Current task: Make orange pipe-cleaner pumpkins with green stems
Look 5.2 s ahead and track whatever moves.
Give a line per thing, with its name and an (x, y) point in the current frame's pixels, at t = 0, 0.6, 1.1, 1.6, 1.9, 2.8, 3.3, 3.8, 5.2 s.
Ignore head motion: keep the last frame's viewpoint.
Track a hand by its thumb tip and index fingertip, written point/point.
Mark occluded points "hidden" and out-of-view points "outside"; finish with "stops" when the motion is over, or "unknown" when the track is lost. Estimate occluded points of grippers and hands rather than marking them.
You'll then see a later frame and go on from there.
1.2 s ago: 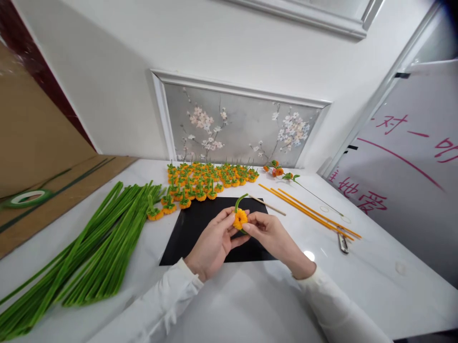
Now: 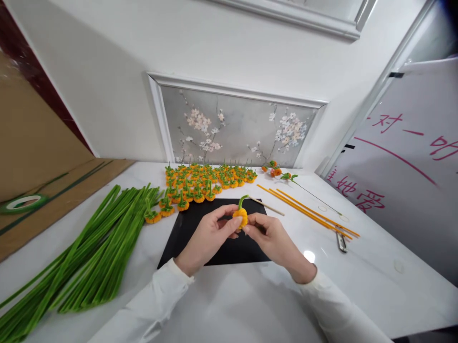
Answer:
orange pipe-cleaner pumpkin with green stem: (240, 217) (238, 224) (238, 226) (231, 224) (235, 224) (233, 219) (236, 224) (236, 221) (243, 224)
left hand: (242, 220)/(242, 211) (246, 231)/(248, 230) (248, 234)/(248, 228) (239, 220)/(239, 219) (245, 226)/(241, 224) (239, 221)/(239, 218) (240, 233)/(245, 216) (241, 228)/(243, 212) (245, 223)/(251, 214)
right hand: (245, 227)/(242, 231) (251, 224)/(244, 208) (252, 220)/(248, 227) (251, 232)/(242, 218) (255, 225)/(247, 228) (246, 234)/(240, 231) (247, 232)/(248, 243) (249, 233)/(245, 239) (252, 218)/(245, 222)

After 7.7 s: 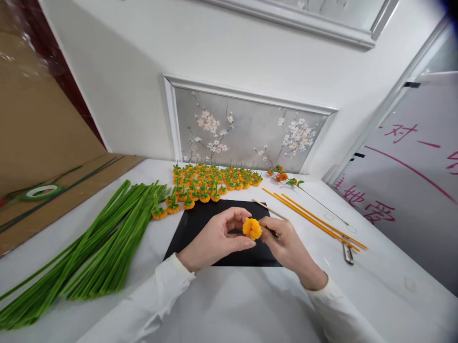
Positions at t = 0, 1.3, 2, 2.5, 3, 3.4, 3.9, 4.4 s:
orange pipe-cleaner pumpkin with green stem: (252, 229) (247, 227) (244, 219) (251, 219) (249, 218) (249, 222) stops
left hand: (255, 243)/(253, 219) (246, 230)/(260, 222) (242, 224)/(250, 209) (244, 218)/(245, 207) (251, 222)/(246, 221) (247, 221)/(244, 220) (249, 224)/(252, 221) (247, 223)/(250, 221)
right hand: (259, 229)/(262, 241) (252, 232)/(260, 246) (255, 225)/(250, 219) (254, 227)/(256, 218) (253, 223)/(253, 218) (255, 222)/(252, 220) (252, 221)/(250, 223) (251, 225)/(248, 222)

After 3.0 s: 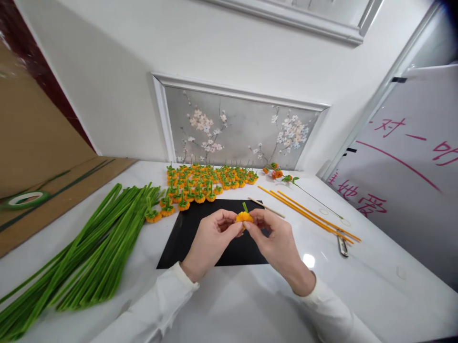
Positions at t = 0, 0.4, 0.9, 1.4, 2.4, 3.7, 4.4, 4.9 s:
orange pipe-cleaner pumpkin with green stem: (244, 218) (244, 222) (244, 224) (243, 224) (241, 224) (241, 226) stops
left hand: (246, 222)/(242, 222) (242, 221)/(240, 220) (244, 224)/(247, 221) (243, 223)/(245, 221) (245, 222)/(245, 223) (243, 226)/(250, 219) (240, 228)/(251, 226) (241, 228)/(247, 219)

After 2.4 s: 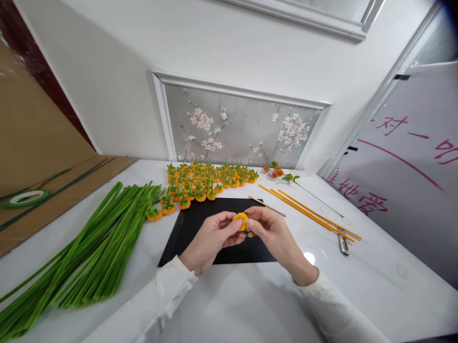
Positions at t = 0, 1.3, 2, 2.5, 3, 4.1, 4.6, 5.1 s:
left hand: (246, 220)/(246, 221) (243, 224)/(251, 217) (241, 226)/(251, 224) (242, 226)/(247, 217) (243, 226)/(238, 218) (246, 223)/(245, 221) (247, 226)/(250, 226) (247, 230)/(251, 232)
right hand: (247, 220)/(245, 214) (247, 225)/(247, 215) (248, 226)/(251, 213) (247, 223)/(249, 215) (246, 222)/(241, 222) (250, 216)/(246, 214) (252, 226)/(244, 225) (250, 230)/(246, 228)

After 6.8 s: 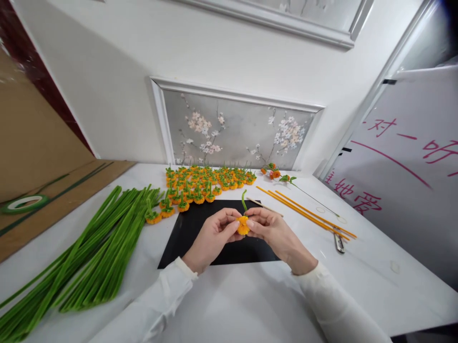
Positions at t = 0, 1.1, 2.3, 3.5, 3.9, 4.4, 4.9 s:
left hand: (243, 221)/(243, 219) (244, 229)/(244, 212) (245, 230)/(246, 212) (234, 222)/(240, 218) (235, 227)/(246, 223) (235, 229)/(247, 228) (236, 231)/(248, 227)
right hand: (248, 222)/(246, 215) (245, 224)/(240, 216) (254, 221)/(249, 206) (244, 226)/(240, 232) (241, 229)/(240, 231) (239, 232)/(240, 233) (241, 226)/(244, 229)

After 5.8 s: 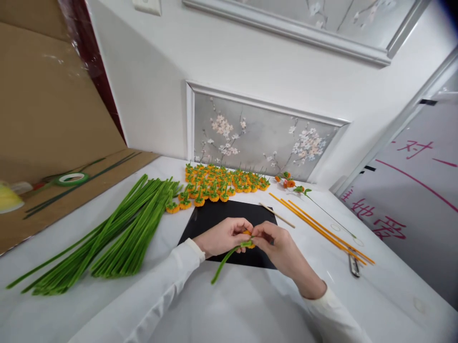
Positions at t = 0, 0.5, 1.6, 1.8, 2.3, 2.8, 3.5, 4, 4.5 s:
orange pipe-cleaner pumpkin with green stem: (248, 240) (251, 244) (250, 230) (251, 233) (254, 235) (251, 226) (252, 227) (252, 227) (250, 230)
left hand: (258, 237)/(255, 238) (257, 240)/(257, 238) (254, 235)/(258, 230) (256, 242)/(259, 239) (259, 236)/(261, 228) (255, 219)/(255, 219) (254, 225)/(256, 226) (254, 223)/(256, 227) (257, 221)/(255, 228)
right hand: (255, 237)/(253, 240) (260, 239)/(253, 242) (257, 233)/(258, 238) (258, 234)/(254, 243) (268, 224)/(262, 226) (258, 240)/(260, 251) (256, 237)/(255, 242) (257, 228)/(256, 226) (256, 232)/(255, 230)

